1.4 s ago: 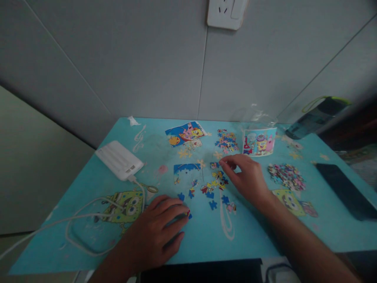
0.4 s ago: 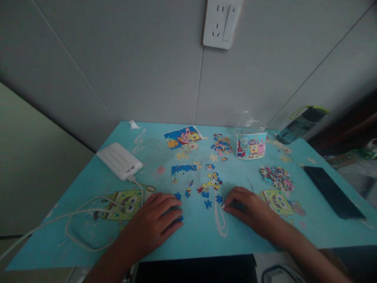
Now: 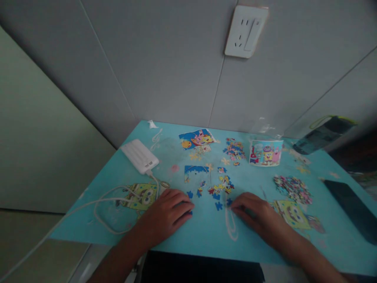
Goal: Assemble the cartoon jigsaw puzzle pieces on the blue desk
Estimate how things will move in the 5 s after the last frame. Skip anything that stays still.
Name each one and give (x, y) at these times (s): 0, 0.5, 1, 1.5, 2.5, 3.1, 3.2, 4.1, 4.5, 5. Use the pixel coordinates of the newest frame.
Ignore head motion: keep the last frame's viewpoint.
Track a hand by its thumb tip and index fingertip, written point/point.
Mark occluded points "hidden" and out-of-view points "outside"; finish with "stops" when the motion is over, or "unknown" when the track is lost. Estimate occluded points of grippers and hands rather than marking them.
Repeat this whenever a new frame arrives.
pink and blue puzzle piece: (229, 203) (206, 213) stops
blue, yellow and red puzzle piece: (191, 212) (187, 204) (183, 197) (186, 184) hidden hidden hidden hidden hidden (190, 208)
plain blue puzzle piece: (190, 194) (190, 194) (196, 196) (196, 196) (195, 196) (195, 196) (195, 196) (196, 197) (197, 199) (196, 201)
left hand: (190, 216)/(195, 210) (185, 200)/(187, 191) (186, 200)/(186, 193) (187, 190)/(187, 180) (195, 209)/(198, 203) (204, 218)/(210, 214) (206, 221)/(212, 217) (188, 211)/(197, 198) (188, 213)/(198, 201) (188, 209)/(196, 195)
right hand: (237, 210)/(232, 210) (200, 204)/(197, 202) (195, 200)/(194, 197) (196, 201)/(194, 197) (216, 180)/(213, 181) (224, 172)/(220, 173) (224, 172)/(221, 173) (230, 169)/(227, 170) (228, 180)/(229, 178) (216, 180)/(213, 181)

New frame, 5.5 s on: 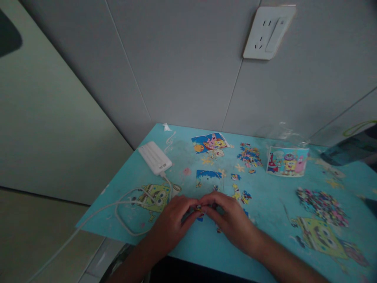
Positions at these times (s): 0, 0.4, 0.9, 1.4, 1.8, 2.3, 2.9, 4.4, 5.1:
pink and blue puzzle piece: (219, 230) (219, 230) (218, 226) (215, 227) (216, 226) (219, 213) stops
right hand: (203, 209)/(200, 207) (211, 212)/(207, 208) (223, 236)/(216, 224) (220, 233)/(218, 231) (222, 232)/(218, 229) (222, 219)/(221, 214) (248, 173)/(246, 179) (238, 183)/(236, 184) (231, 188)/(229, 191)

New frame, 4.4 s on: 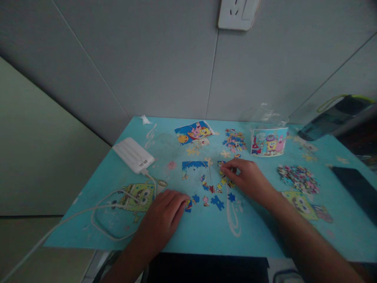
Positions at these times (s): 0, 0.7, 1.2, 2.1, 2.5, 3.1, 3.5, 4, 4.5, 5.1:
blue, yellow and red puzzle piece: (188, 207) (188, 207) (188, 207) hidden hidden (192, 207) (189, 186) (186, 181) (186, 180) (190, 190)
left hand: (185, 206)/(189, 202) (185, 207)/(190, 202) (180, 200)/(185, 195) (179, 198)/(185, 194) (180, 199)/(185, 191) (176, 201)/(189, 193) (177, 202)/(188, 202) (179, 201)/(189, 194) (178, 197)/(182, 192) (180, 202)/(182, 198)
right hand: (224, 169)/(222, 171) (217, 176)/(215, 179) (208, 184)/(207, 185) (190, 214)/(189, 210) (191, 216)/(187, 212) (193, 215)/(191, 208) (191, 186)/(187, 186) (192, 183)/(188, 182) (190, 187)/(188, 185) (193, 194)/(192, 191)

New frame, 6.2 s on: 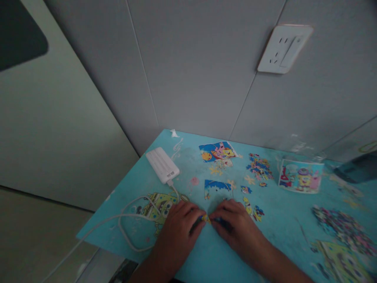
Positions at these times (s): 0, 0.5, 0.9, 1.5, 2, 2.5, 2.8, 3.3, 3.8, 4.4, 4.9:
right hand: (214, 223)/(209, 222) (214, 222)/(211, 221) (217, 223)/(214, 223) (218, 225)/(214, 225) (224, 219)/(216, 216) (237, 206)/(230, 204) (240, 207)/(234, 205) (266, 188)/(260, 184) (263, 197)/(259, 198) (266, 199)/(261, 201) (265, 201)/(261, 203)

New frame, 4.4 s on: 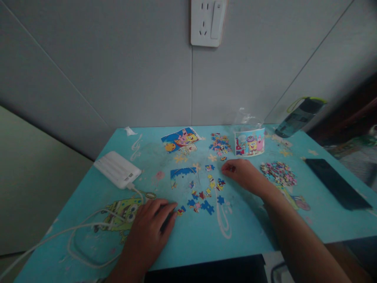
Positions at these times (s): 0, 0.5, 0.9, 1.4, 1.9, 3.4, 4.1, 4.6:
right hand: (225, 170)/(223, 173) (225, 172)/(222, 174) (219, 179)/(216, 177) (213, 179)/(210, 177) (213, 179)/(213, 178) (228, 172)/(225, 173) stops

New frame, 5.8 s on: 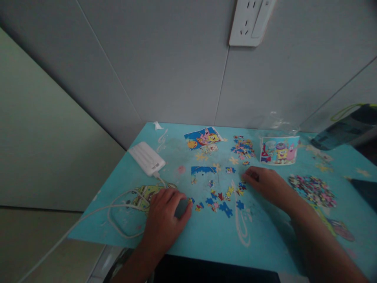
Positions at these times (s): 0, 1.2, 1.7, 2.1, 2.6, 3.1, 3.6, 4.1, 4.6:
left hand: (188, 202)/(186, 201) (192, 205)/(193, 198) (189, 204)/(194, 198) (189, 204)/(194, 199) (197, 213)/(199, 206) (195, 211)/(200, 209) (200, 218)/(200, 208) (199, 216)/(201, 209) (196, 215)/(203, 209)

